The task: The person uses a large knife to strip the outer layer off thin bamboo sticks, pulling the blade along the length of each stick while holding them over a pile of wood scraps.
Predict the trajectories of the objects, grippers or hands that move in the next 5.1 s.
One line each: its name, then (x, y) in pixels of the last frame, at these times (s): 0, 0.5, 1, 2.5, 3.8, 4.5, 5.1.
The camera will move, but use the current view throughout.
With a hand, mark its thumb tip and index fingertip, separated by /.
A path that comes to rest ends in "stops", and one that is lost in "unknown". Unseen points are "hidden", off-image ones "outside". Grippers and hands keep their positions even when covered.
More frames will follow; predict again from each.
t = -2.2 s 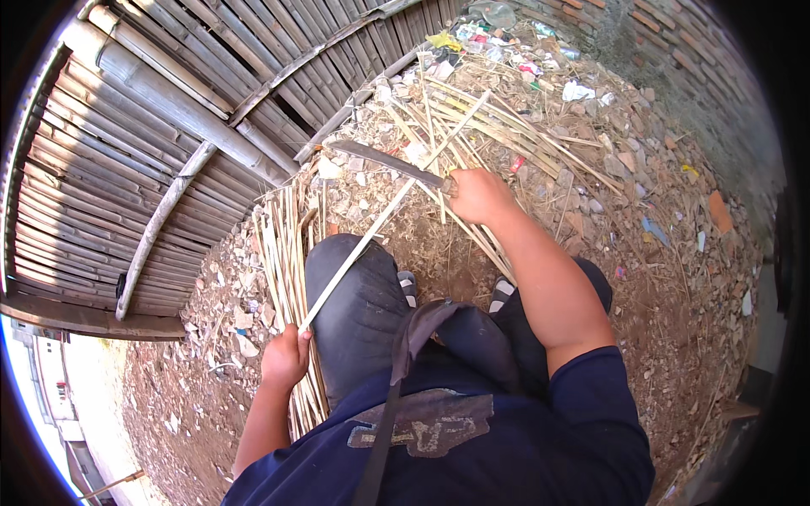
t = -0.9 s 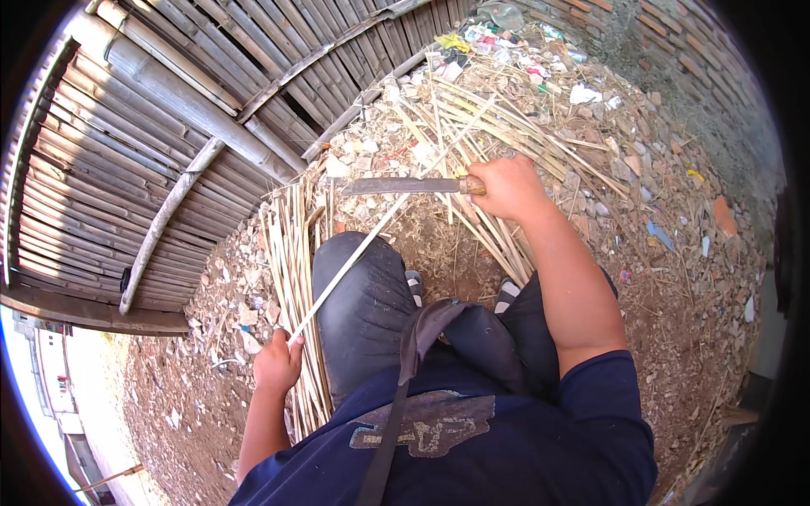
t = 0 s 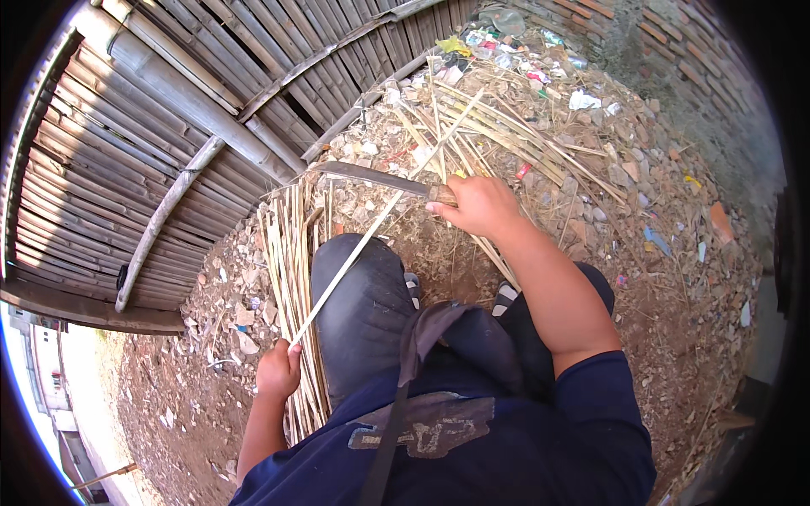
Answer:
large knife with wooden handle: (392, 181) (399, 171) (405, 186) (381, 211) (363, 226) (374, 206) (363, 244)
thin bamboo strip: (386, 211) (379, 200) (383, 223) (379, 186) (392, 192) (377, 199) (395, 198)
left hand: (297, 344)/(287, 353) (293, 343)/(284, 351) (292, 345)/(281, 352) (302, 339)/(306, 347) (309, 350)/(302, 360) (316, 342)/(312, 356) (324, 337)/(316, 346)
right hand: (431, 209)/(459, 198) (437, 204)/(463, 197) (436, 209)/(461, 200) (427, 227)/(456, 208) (410, 245)/(438, 221) (414, 235)/(445, 221) (404, 258)/(432, 236)

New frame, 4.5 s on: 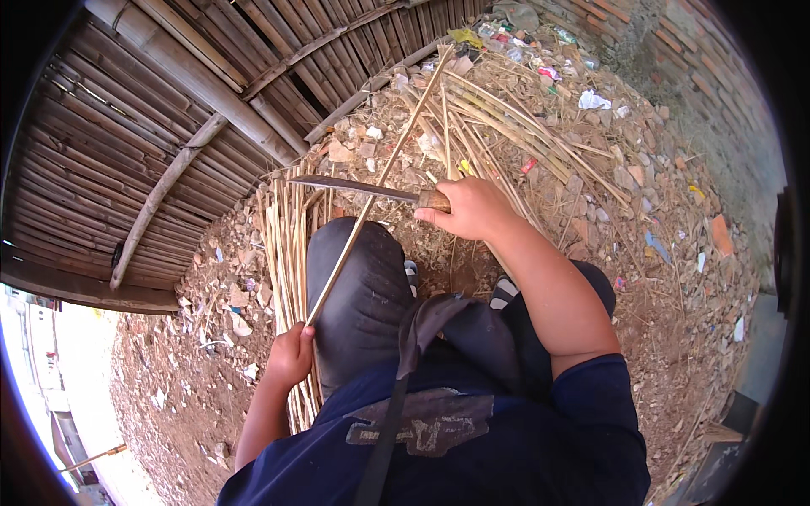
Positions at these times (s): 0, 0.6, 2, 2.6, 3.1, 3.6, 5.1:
large knife with wooden handle: (377, 190) (363, 228) (368, 218) (383, 198) (420, 146) (402, 175) (396, 171)
thin bamboo strip: (380, 183) (397, 182) (396, 173) (396, 180) (398, 188) stops
left hand: (311, 327)/(306, 341) (319, 322)/(310, 331) (319, 312)/(311, 324) (323, 313)/(309, 323) (323, 309)/(308, 314) (313, 319)/(314, 340) (318, 323)/(303, 327)
right hand: (417, 221)/(449, 209) (405, 245)/(434, 224) (407, 234)/(439, 215) (440, 220)/(452, 204) (459, 189)/(467, 181) (451, 206)/(459, 195) (450, 194)/(457, 186)

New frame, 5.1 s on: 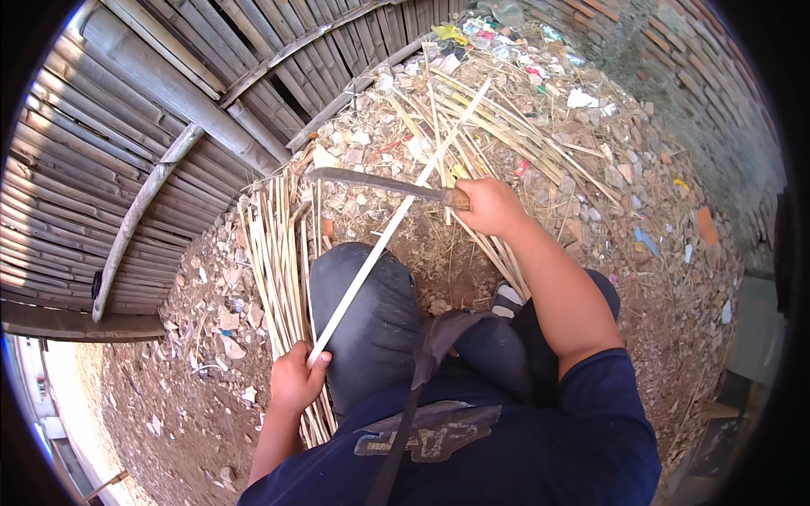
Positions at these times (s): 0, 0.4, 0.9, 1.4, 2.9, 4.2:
large knife with wooden handle: (399, 186) (390, 223) (374, 240) (390, 181) (420, 173) (408, 165)
thin bamboo strip: (402, 209) (413, 209) (403, 210) (397, 191) (389, 220) (397, 186)
left hand: (328, 354)/(311, 358) (323, 352)/(310, 353) (317, 355)/(311, 347) (310, 356)/(308, 343) (305, 360)/(301, 354) (303, 354)/(302, 359)
right hand: (458, 209)/(464, 200) (462, 223)/(462, 208) (445, 229)/(447, 214) (464, 205)/(468, 193) (481, 201)/(482, 191) (481, 180)/(486, 174)

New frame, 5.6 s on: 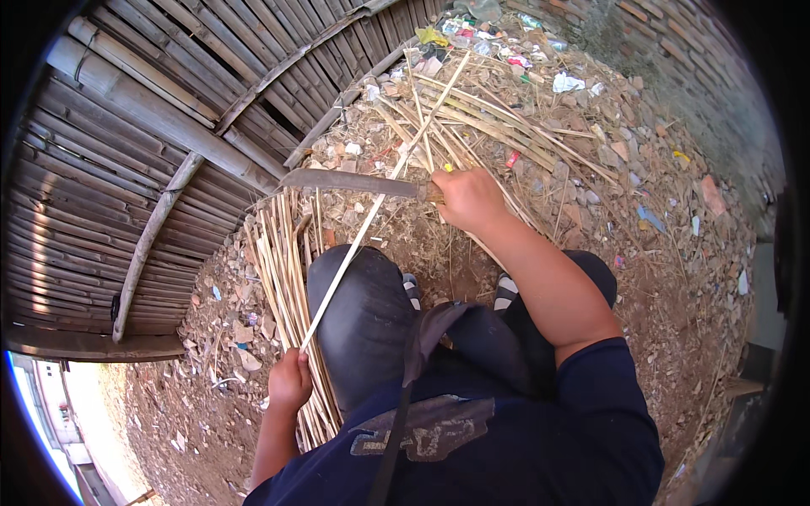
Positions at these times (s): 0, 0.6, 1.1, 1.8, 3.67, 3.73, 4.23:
large knife with wooden handle: (373, 185) (371, 188) (386, 193) (364, 220) (372, 182) (365, 200) (357, 234)
thin bamboo strip: (382, 196) (386, 200) (391, 219) (383, 197) (376, 187) (377, 189) (384, 198)
left hand: (303, 354)/(300, 361) (301, 356)/(298, 361) (299, 354)/(294, 365) (307, 356)/(304, 366) (324, 348)/(328, 364) stops
right hand: (445, 203)/(446, 193) (444, 209)/(439, 198) (458, 207)/(454, 197) (436, 223)/(433, 210) (444, 212)/(443, 204) (440, 218)/(437, 210) (434, 229)/(429, 220)

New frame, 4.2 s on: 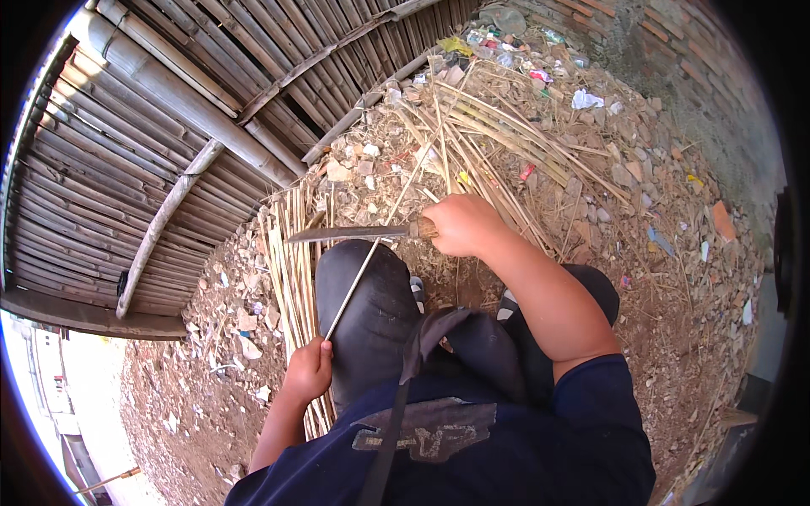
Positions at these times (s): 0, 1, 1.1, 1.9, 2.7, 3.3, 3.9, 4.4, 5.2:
large knife with wooden handle: (371, 231) (385, 207) (384, 209) (382, 226) (398, 203) (387, 199) (385, 224) (392, 197) (376, 239)
thin bamboo strip: (400, 199) (410, 201) (410, 201) (409, 187) (410, 180) (399, 186) (402, 186) (404, 191) (410, 185)
right hand: (446, 233)/(442, 224) (453, 226)/(449, 215) (454, 226)/(451, 215) (455, 232)/(450, 220) (464, 225)/(465, 215) (459, 227)/(453, 215) (456, 230)/(448, 215) (460, 220)/(459, 206) (446, 235)/(441, 223)

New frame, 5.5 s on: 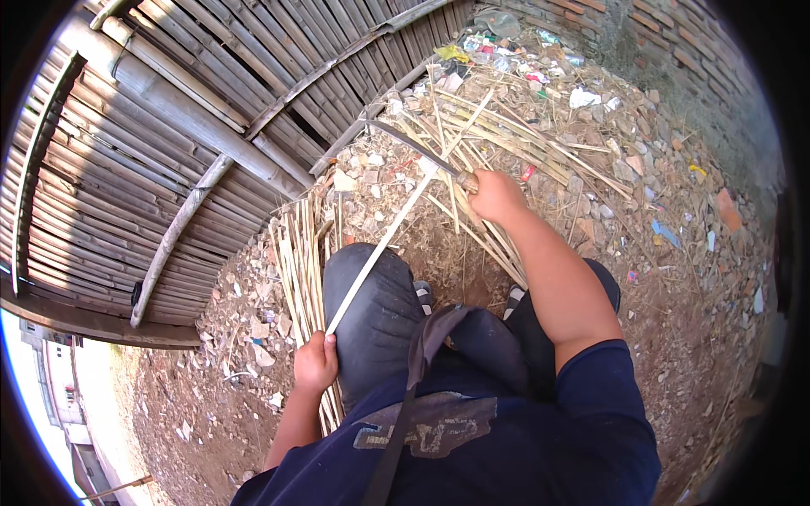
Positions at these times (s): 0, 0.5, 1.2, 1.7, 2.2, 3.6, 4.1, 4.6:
large knife with wooden handle: (428, 153) (374, 221) (387, 209) (385, 210) (380, 226) (390, 205) (376, 223) (372, 223)
thin bamboo strip: (408, 206) (396, 196) (398, 194) (397, 200) (410, 205) (395, 204) stops
right hand: (476, 196)/(476, 182) (447, 226)/(442, 215) (457, 228)/(450, 213) (452, 226)/(447, 214) (447, 230)/(444, 216) (448, 231)/(445, 220) (444, 240)/(437, 231) (441, 240)/(436, 228)

